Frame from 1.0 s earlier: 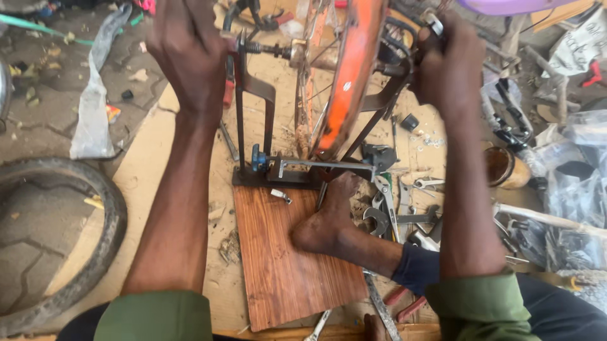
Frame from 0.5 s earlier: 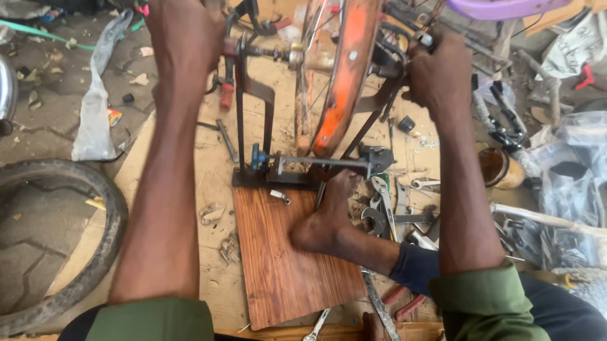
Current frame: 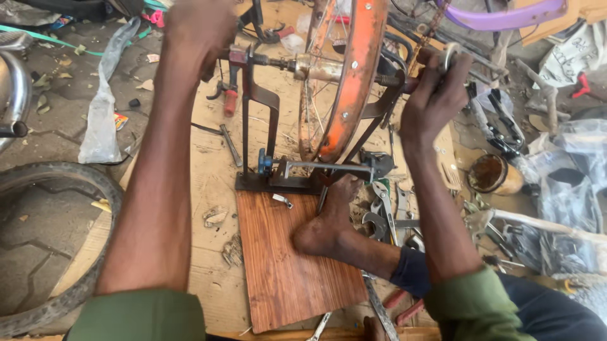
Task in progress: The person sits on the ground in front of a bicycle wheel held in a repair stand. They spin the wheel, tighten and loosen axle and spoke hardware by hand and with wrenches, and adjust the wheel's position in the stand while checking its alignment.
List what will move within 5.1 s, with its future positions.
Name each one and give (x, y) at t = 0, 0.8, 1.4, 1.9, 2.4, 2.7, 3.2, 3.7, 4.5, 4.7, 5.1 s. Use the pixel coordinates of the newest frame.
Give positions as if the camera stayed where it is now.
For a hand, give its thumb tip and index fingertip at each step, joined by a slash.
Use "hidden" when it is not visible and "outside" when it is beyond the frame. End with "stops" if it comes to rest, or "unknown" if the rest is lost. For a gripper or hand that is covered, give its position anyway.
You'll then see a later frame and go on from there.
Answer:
orange bicycle wheel: (345, 76) (345, 76) (345, 76) (345, 76) (345, 76) (345, 76) (345, 76) (347, 82) (345, 90) (343, 96) (345, 98)
round silver spoke wrench: (451, 55) (430, 48) (429, 57) (455, 56) (431, 47) (434, 40) (432, 41) (431, 39) (435, 44) (435, 46) (437, 48)
left hand: outside/(215, 33) (237, 27)/(224, 45) (232, 14)/(229, 43) outside/(208, 8) (207, 12)/(208, 31) outside/(209, 14) outside/(214, 30) (330, 10)/(312, 29) (330, 31)/(312, 48) (267, 64)/(322, 72) (309, 60)/(314, 55)
right hand: (439, 50)/(434, 57) (422, 53)/(420, 59) (420, 59)/(417, 69) (443, 53)/(437, 57) (414, 46)/(415, 48) (422, 43)/(424, 50) (422, 40)/(421, 48) (420, 40)/(419, 46) stops

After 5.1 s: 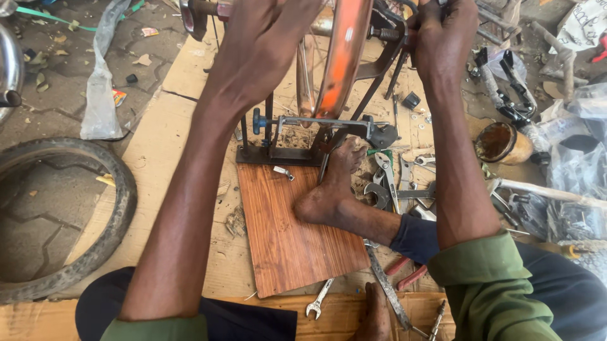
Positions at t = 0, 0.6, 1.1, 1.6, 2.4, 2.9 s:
orange bicycle wheel: (337, 45) (337, 42) (334, 41) (340, 42) outside (345, 1)
round silver spoke wrench: (442, 2) outside outside outside outside (391, 27)
left hand: (298, 8)/(306, 7) (292, 53)/(305, 106) outside/(285, 9) (340, 82)/(311, 109) (331, 10)/outside outside
right hand: outside outside outside outside outside (370, 51)/(407, 9)

